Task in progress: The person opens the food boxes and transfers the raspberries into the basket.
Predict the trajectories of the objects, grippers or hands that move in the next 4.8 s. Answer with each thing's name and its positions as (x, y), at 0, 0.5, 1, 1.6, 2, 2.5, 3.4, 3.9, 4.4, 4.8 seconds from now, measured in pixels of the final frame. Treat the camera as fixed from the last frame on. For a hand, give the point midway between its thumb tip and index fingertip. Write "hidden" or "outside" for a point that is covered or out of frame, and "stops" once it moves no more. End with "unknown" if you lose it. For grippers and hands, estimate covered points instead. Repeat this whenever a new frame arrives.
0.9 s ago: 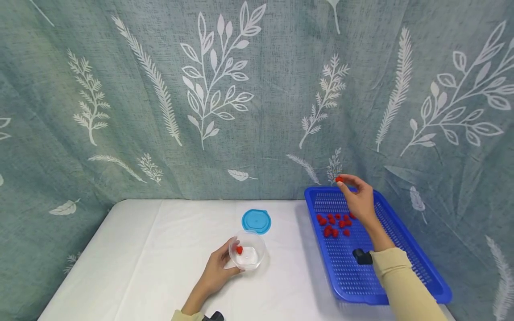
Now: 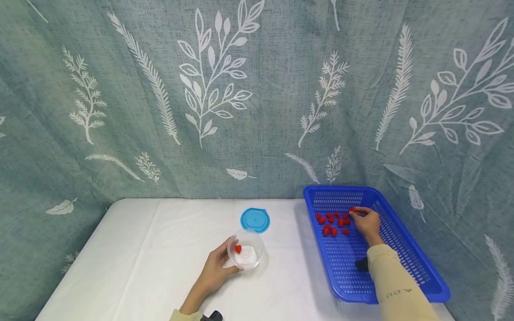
red raspberry: (239, 249) (239, 249) (239, 249) (239, 249) (239, 249) (239, 249) (239, 249) (240, 252) (238, 249) (238, 238)
right hand: (355, 211) (357, 216) (344, 178) (286, 178) (254, 215) (249, 239) (247, 248) (246, 249) (244, 246) (246, 237)

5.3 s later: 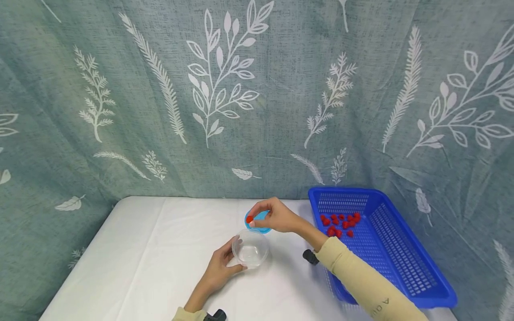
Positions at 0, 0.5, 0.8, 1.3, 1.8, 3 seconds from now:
red raspberry: (250, 219) (283, 195) (309, 194) (352, 194) (359, 212) (356, 224)
right hand: (257, 219) (287, 196) (312, 192) (354, 192) (362, 210) (359, 223)

